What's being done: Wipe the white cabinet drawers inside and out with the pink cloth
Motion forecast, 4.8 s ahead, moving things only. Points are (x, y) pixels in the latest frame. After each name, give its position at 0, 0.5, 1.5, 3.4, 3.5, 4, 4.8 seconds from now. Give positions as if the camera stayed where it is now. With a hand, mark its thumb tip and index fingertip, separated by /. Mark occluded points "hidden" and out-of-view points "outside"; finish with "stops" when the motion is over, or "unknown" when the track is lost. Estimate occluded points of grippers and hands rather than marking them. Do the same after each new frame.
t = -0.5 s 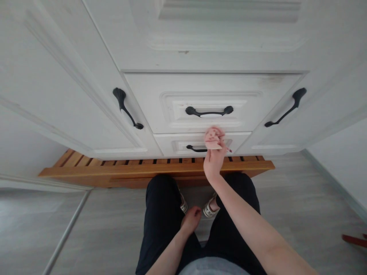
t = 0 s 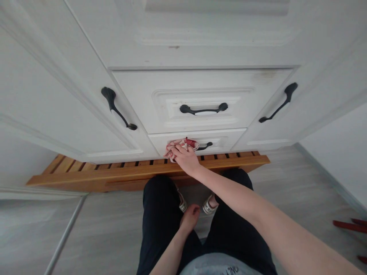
pink patterned cloth: (181, 147) (221, 145) (218, 184) (216, 221) (221, 216) (214, 194) (229, 202)
left hand: (200, 210)/(200, 208) (200, 209)/(199, 208) (192, 197)/(190, 187) (185, 197)/(199, 199) (182, 197)/(203, 203) (184, 196)/(183, 193) (174, 213)/(176, 211)
right hand: (174, 156)/(169, 152) (217, 151)/(213, 148) (221, 180)/(217, 173) (244, 195)/(240, 193) (245, 195)/(242, 192) (252, 188)/(249, 177) (282, 207)/(282, 207)

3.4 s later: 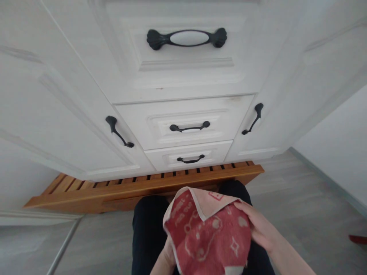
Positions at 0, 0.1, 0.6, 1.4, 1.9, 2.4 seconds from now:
pink patterned cloth: (208, 231) (214, 226) (207, 203) (216, 209) (206, 205) (202, 199)
left hand: (178, 208)/(193, 210) (176, 208)/(197, 214) (177, 207)/(177, 205) (164, 222)/(168, 221) (163, 206)/(165, 197) (200, 204)/(200, 199)
right hand: (232, 203)/(230, 201) (235, 202)/(233, 200) (240, 195)/(240, 185) (262, 210)/(264, 211) (245, 190)/(240, 189) (213, 195)/(203, 196)

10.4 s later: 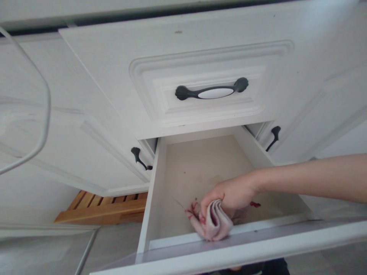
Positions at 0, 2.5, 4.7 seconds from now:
pink patterned cloth: (211, 220) (245, 155) (178, 194)
white drawer with black handle: (221, 202) (208, 205) (218, 207)
left hand: (214, 254)/(226, 244) outside (220, 264)/(234, 251)
right hand: (223, 224)/(209, 229) (251, 165)/(251, 167) (179, 197)/(179, 196)

